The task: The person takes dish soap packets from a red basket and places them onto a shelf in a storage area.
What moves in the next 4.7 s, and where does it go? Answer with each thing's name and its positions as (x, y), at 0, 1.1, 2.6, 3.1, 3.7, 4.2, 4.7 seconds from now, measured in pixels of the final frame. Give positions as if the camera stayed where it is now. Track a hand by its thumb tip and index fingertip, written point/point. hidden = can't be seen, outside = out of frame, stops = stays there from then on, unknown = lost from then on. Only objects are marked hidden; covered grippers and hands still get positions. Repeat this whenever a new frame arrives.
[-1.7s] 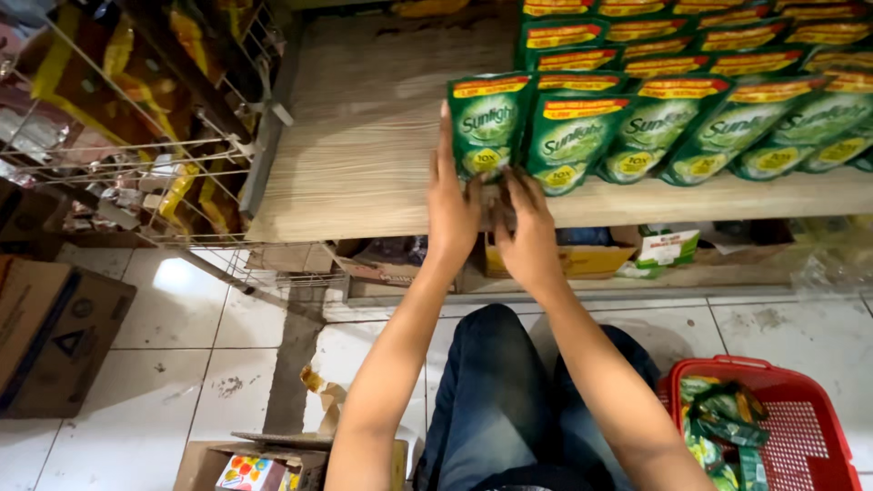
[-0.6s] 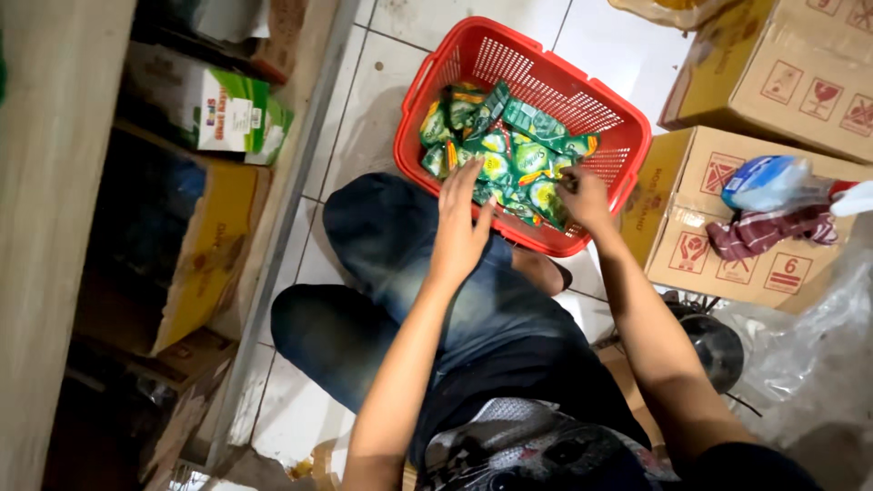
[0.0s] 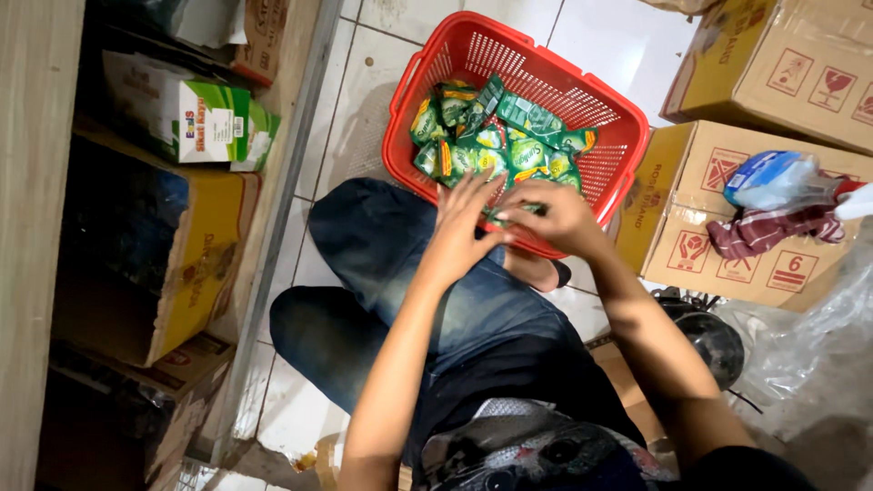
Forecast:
green Sunlight dish soap pouch: (499, 211) (401, 238) outside outside outside outside outside
green Sunlight dish soap pouch: hidden (490, 173) (185, 479) outside (138, 478) outside (48, 472)
left hand: (509, 230)/(499, 182) (383, 238)/(399, 226) outside/(169, 475) outside/(169, 485) outside outside outside
right hand: (510, 215)/(509, 213) (515, 160)/(522, 158) (261, 484)/outside (267, 485)/(172, 472) (128, 471)/(121, 462) outside (58, 469)/(52, 446)

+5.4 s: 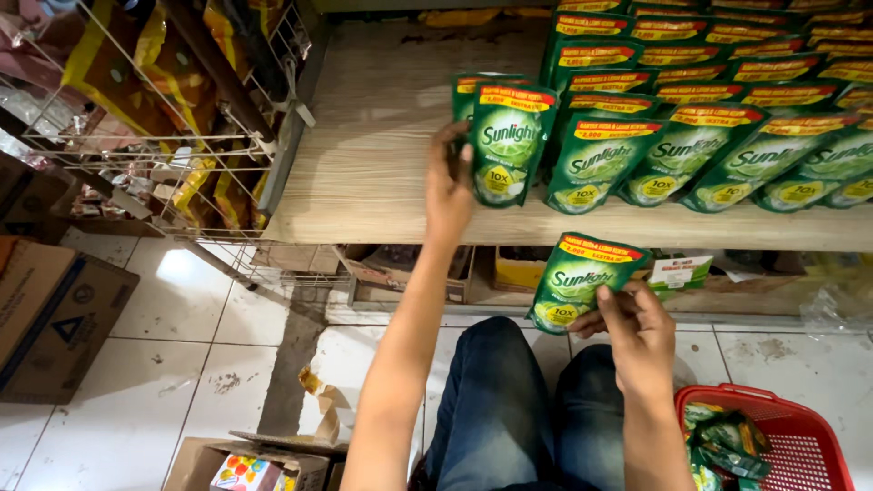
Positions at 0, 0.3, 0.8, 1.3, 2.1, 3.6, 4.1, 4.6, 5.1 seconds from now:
green Sunlight dish soap pouch: (480, 116) (503, 109) (503, 109) (487, 101) (472, 89) (481, 83) (486, 73) (494, 75) (481, 76)
green Sunlight dish soap pouch: (509, 145) (508, 156) (498, 154) (502, 137) (497, 117) (496, 129) (505, 118) (499, 118) (489, 117)
green Sunlight dish soap pouch: (584, 284) (584, 286) (585, 291) (586, 291) (588, 294) (345, 151) stops
left hand: (470, 150)/(467, 126) (467, 146)/(468, 130) (467, 158)/(461, 149) (486, 150)/(454, 121) (507, 157)/(460, 113) (354, 157)/(272, 151) (464, 124)/(456, 103) (457, 135)/(458, 117) (449, 125)/(448, 111)
right hand: (603, 291)/(602, 285) (603, 293)/(601, 289) (606, 298)/(603, 292) (609, 299)/(609, 294) (612, 301)/(610, 295) (491, 190)/(541, 130) (496, 185)/(539, 128) (492, 182)/(535, 133) (490, 172)/(521, 123)

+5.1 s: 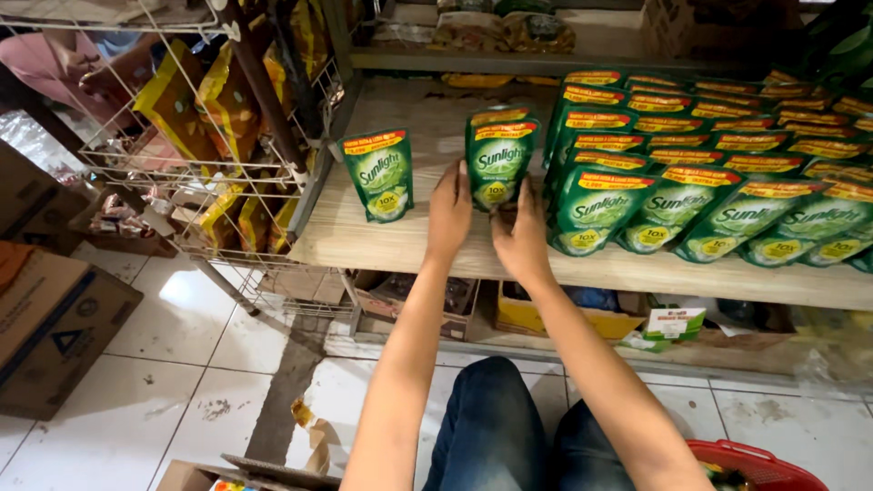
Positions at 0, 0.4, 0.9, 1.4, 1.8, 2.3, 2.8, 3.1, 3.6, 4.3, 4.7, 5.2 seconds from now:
green Sunlight dish soap pouch: (495, 131) (491, 127) (490, 131) (494, 124) (508, 110) (526, 97) (528, 87) stops
green Sunlight dish soap pouch: (499, 165) (496, 164) (496, 165) (500, 149) (509, 133) (529, 118) (509, 126) stops
green Sunlight dish soap pouch: (381, 176) (381, 176) (381, 176) (381, 176) (381, 176) (381, 176) (381, 176) (381, 176) (397, 182) (510, 151) (525, 142) (524, 132)
left hand: (464, 169)/(464, 158) (490, 183)/(460, 152) (494, 205)/(449, 161) (500, 200)/(461, 156) (511, 183)/(474, 139) (526, 176)/(485, 129) (515, 182)/(478, 129) (442, 239)/(422, 200) (397, 215)/(376, 192) (510, 195)/(467, 138) (525, 177)/(483, 123) (520, 168)/(486, 115)
right hand: (496, 213)/(526, 173) (500, 220)/(530, 179) (505, 230)/(527, 184) (513, 225)/(526, 181) (510, 223)/(531, 177) (515, 222)/(535, 179) (509, 224)/(529, 187) (503, 225)/(519, 187) (487, 235)/(491, 201) (506, 225)/(529, 186) stops

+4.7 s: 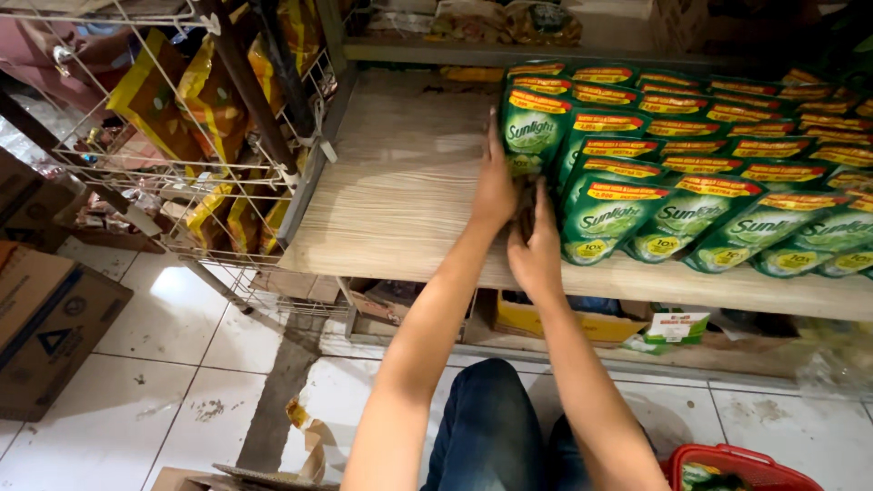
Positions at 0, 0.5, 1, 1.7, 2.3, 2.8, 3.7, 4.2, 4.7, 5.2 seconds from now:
green Sunlight dish soap pouch: (533, 132) (533, 120) (536, 123) (534, 112) (761, 184) stops
left hand: (532, 169)/(488, 111) (528, 160)/(491, 103) (533, 163)/(487, 103) (522, 158)/(485, 103) (584, 297)/(573, 257) outside outside outside outside outside
right hand: (517, 223)/(542, 176) (514, 220)/(540, 173) (517, 223)/(541, 172) (511, 213)/(539, 172) (580, 317)/(607, 267) outside outside outside outside outside

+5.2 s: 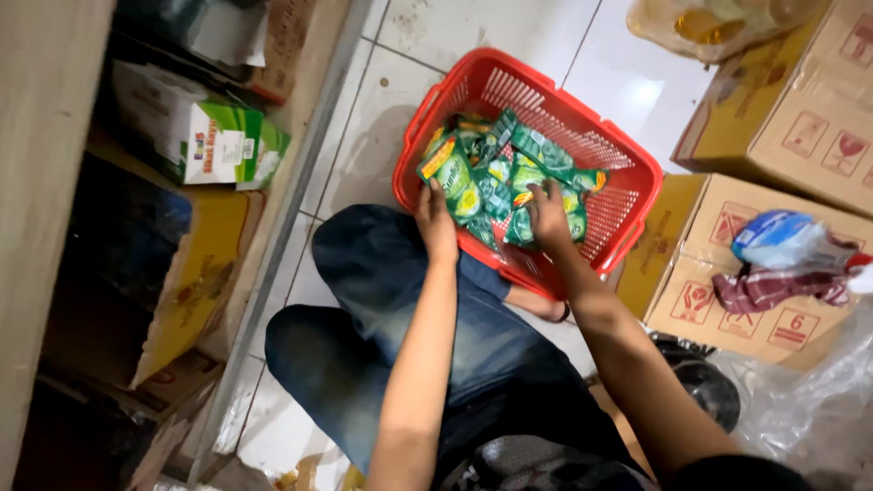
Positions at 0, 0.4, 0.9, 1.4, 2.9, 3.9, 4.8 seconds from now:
green Sunlight dish soap pouch: (452, 179) (443, 177) (398, 300) (261, 418) outside outside (182, 487)
green Sunlight dish soap pouch: (529, 218) (544, 220) (413, 414) outside outside outside outside
left hand: (435, 181)/(443, 175) (432, 184)/(440, 182) (367, 275)/(386, 250) (219, 431)/(238, 384) outside outside outside/(173, 473)
right hand: (530, 201)/(530, 182) (572, 190)/(565, 189) (446, 286)/(432, 307) (261, 439)/(217, 463) outside (213, 389)/(205, 371) (194, 469)/(157, 394)

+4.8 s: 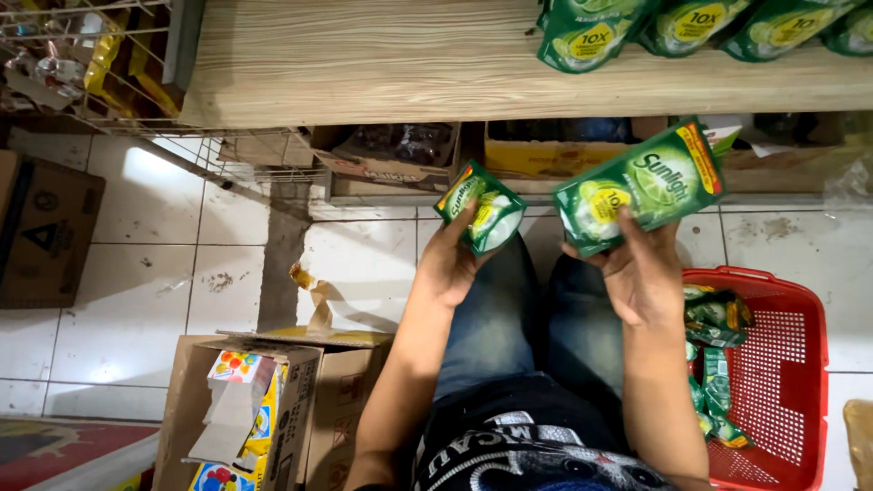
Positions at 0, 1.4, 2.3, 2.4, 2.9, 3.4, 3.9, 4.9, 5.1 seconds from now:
green Sunlight dish soap pouch: (480, 209) (330, 196) (497, 163) (535, 151) (557, 158) (584, 147) (571, 142) (588, 140) (591, 135)
green Sunlight dish soap pouch: (638, 188) outside outside outside outside outside outside outside outside
left hand: (469, 211)/(481, 199) (329, 218)/(313, 191) (449, 155)/(459, 125) (445, 108)/(410, 58) outside outside outside outside outside
right hand: (623, 213)/(647, 174) (460, 22)/outside (526, 166)/(526, 159) (557, 161)/(557, 156) (584, 166)/(586, 158) (615, 156)/(616, 151) (603, 151)/(605, 143) (620, 148)/(620, 143) (622, 147)/(624, 141)

